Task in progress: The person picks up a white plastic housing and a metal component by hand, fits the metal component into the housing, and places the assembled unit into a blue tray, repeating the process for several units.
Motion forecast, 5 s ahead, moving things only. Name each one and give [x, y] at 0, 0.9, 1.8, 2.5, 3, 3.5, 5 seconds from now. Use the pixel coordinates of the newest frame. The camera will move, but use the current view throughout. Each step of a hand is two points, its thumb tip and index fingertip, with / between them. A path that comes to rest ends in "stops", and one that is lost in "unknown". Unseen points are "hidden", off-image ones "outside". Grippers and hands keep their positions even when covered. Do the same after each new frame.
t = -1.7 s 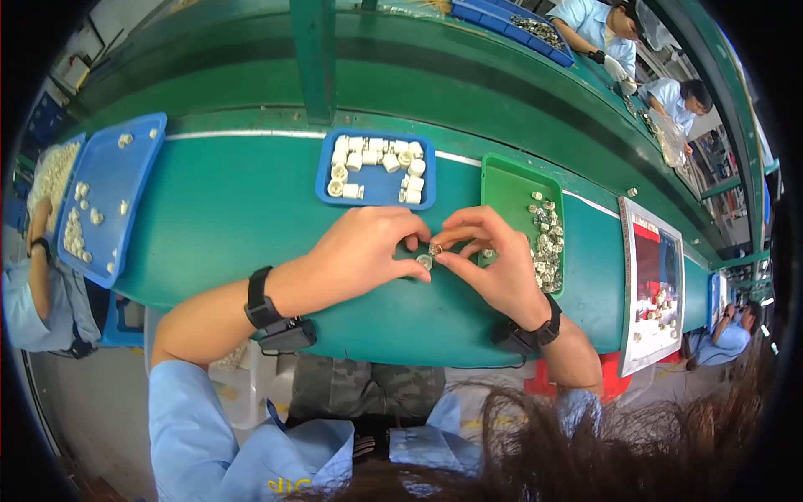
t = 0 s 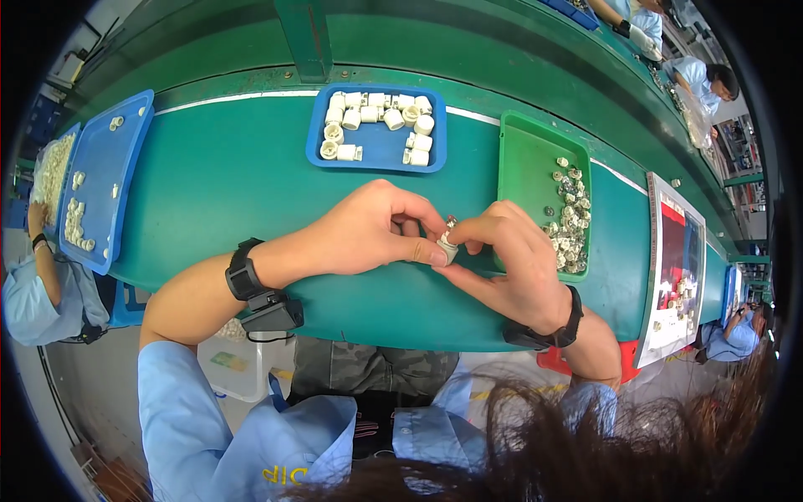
white plastic housing: [445, 251] [444, 257] [447, 258] [444, 262] [450, 239] [454, 240] [462, 248]
small metal component: [448, 232] [449, 252] [453, 251] [450, 255] [456, 226] [455, 225] [468, 239]
left hand: [444, 263]/[442, 247] [434, 271]/[431, 250] [439, 276]/[440, 257] [434, 278]/[438, 258] [441, 242]/[440, 234] [436, 242]/[438, 236] [452, 258]/[444, 266]
right hand: [442, 263]/[452, 235] [457, 264]/[446, 233] [458, 258]/[458, 225] [455, 260]/[459, 231] [450, 254]/[459, 213] [445, 252]/[456, 227] [441, 257]/[446, 196]

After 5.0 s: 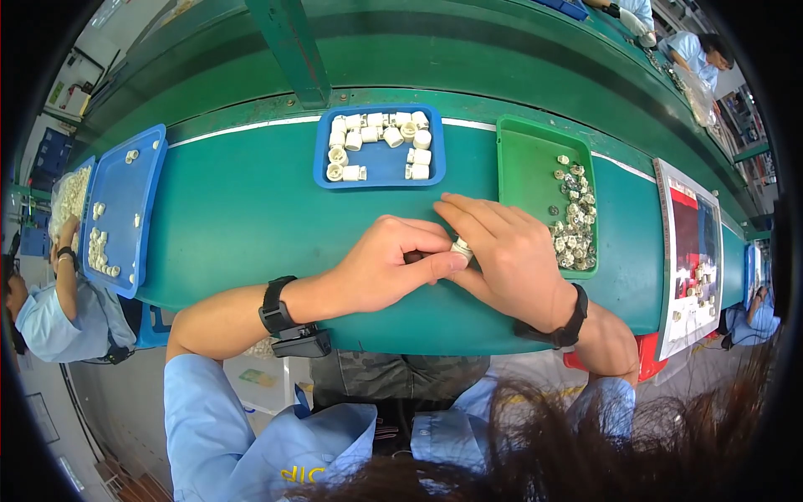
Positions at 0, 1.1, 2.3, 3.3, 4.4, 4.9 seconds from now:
white plastic housing: [459, 254] [461, 261] [519, 71] [621, 123] stops
small metal component: [463, 245] [466, 251] [521, 65] [625, 120] stops
white plastic housing: [335, 172] [335, 172] [338, 171] [416, 242] hidden hidden
small metal component: hidden hidden hidden [533, 180] [448, 247] [446, 247]
left hand: [457, 265]/[451, 273] [459, 265]/[452, 280] [346, 162]/[340, 148] [412, 262]/[421, 233] [434, 261]/[437, 232] [430, 256]/[435, 238]
right hand: [448, 264]/[446, 206] [450, 269]/[450, 225] [521, 77]/[521, 65] [536, 187]/[526, 178] [469, 262]/[465, 247] [468, 249]/[465, 241]

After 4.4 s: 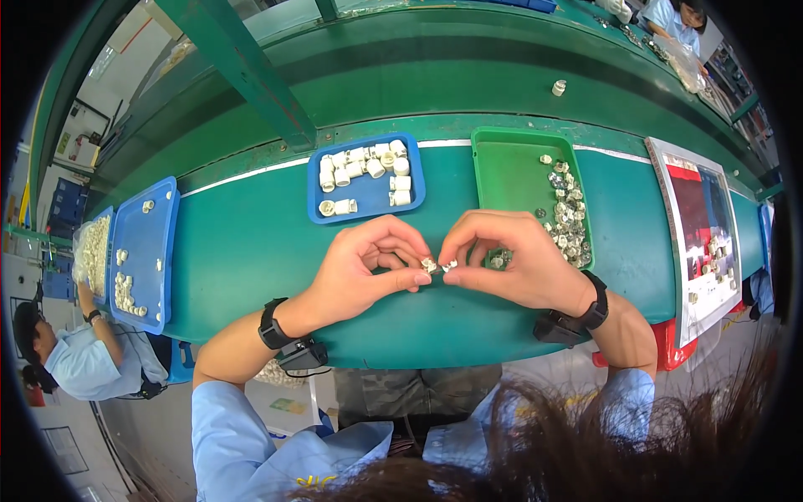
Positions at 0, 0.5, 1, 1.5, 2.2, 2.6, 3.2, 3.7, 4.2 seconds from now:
left hand: [422, 279]/[422, 252] [418, 275]/[422, 257] [419, 272]/[416, 224] [426, 266]/[432, 221] [428, 280]/[423, 259] [431, 274]/[420, 257] [430, 272]/[419, 256] [434, 274]/[419, 257] [434, 276]/[425, 263]
right hand: [453, 277]/[445, 263] [450, 264]/[444, 257] [441, 258]/[441, 246] [441, 264]/[437, 228] [452, 266]/[439, 230] [448, 267]/[433, 248] [446, 267]/[432, 252] [449, 267]/[432, 251] [452, 275]/[433, 240]

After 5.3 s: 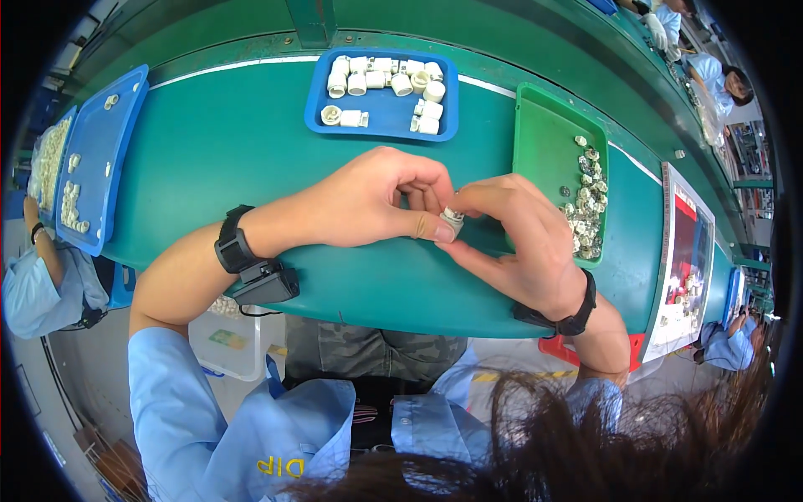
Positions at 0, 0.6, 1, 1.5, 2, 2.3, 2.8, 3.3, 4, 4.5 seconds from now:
white plastic housing: [450, 222] [435, 205] [440, 213] [445, 203] [447, 219] [446, 222] [453, 229] [443, 222] [447, 206] [461, 199]
small metal component: [452, 211] [451, 203] [455, 212] [462, 202] [468, 216] [464, 222] [460, 219] [457, 217] [459, 201] [471, 193]
left hand: [451, 241]/[440, 223] [441, 227]/[437, 203] [440, 236]/[436, 210] [447, 228]/[431, 212] [440, 235]/[440, 211] [443, 238]/[439, 214] [446, 252]/[433, 225] [438, 246]/[424, 219] [442, 227]/[423, 207] [455, 218]/[431, 202]
right hand: [446, 240]/[450, 198] [457, 217]/[459, 177] [461, 224]/[468, 191] [466, 226]/[478, 183] [458, 232]/[472, 201] [454, 240]/[469, 223] [458, 232]/[480, 237] [459, 221]/[464, 196] [457, 214]/[459, 170] [466, 207]/[472, 165]

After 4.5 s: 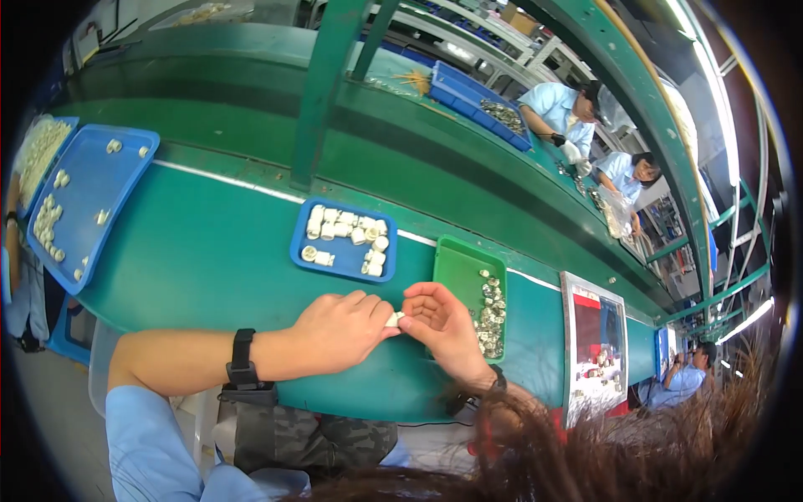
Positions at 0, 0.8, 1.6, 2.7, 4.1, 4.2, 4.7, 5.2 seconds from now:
white plastic housing: [393, 320] [399, 322] [402, 326] [393, 333] [405, 348] [405, 351] [406, 363] [402, 368]
small metal component: [400, 316] [408, 319] [409, 323] [403, 329] [415, 348] [415, 349] [415, 362] [414, 368]
left hand: [389, 334]/[372, 323] [388, 336]/[372, 325] [392, 339]/[373, 329] [390, 345]/[379, 327] [392, 362]/[380, 343] [392, 363]/[379, 344] [395, 374]/[378, 352] [395, 377]/[379, 355]
right hand: [397, 326]/[401, 296] [406, 330]/[409, 299] [405, 330]/[419, 306] [405, 334]/[407, 305] [410, 344]/[413, 327] [408, 344]/[414, 332] [402, 352]/[413, 345] [432, 313]/[422, 326]

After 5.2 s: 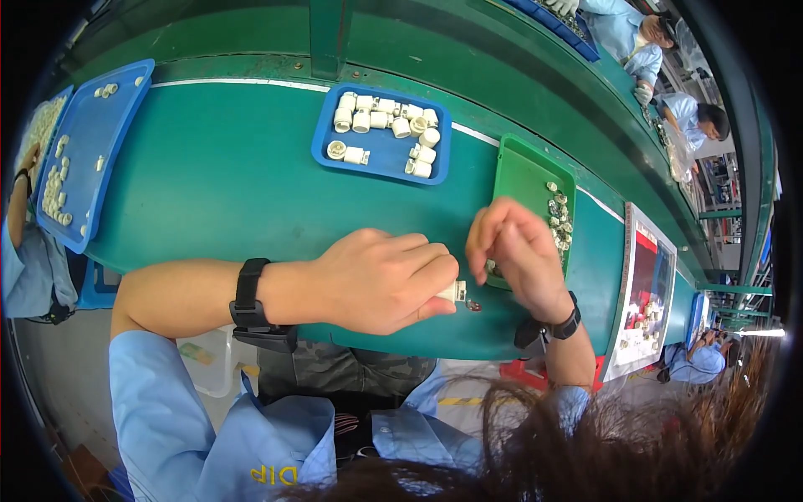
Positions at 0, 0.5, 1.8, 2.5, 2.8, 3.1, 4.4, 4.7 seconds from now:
white plastic housing: [449, 291] [450, 234] [551, 118] stops
small metal component: [464, 294] [468, 237] [558, 116] stops
white plastic housing: [355, 156] [355, 156] [368, 145] [419, 245] [426, 251] hidden [433, 253] [433, 253]
small metal component: hidden hidden [492, 234] [485, 225] [452, 254] [432, 249] [437, 245] [439, 242]
left hand: [442, 307]/[424, 280] [438, 257]/[432, 229] [353, 156]/[367, 139] [400, 255]/[422, 237] [414, 265]/[424, 231] [416, 259]/[423, 236] [419, 255]/[427, 233] [421, 253]/[430, 230]
right hand: [498, 234]/[480, 246] [452, 250]/[465, 222] [495, 244]/[497, 229] [483, 239]/[482, 224] [456, 268]/[460, 250] [446, 274]/[453, 258] [457, 257]/[457, 246] [457, 248]/[458, 240]

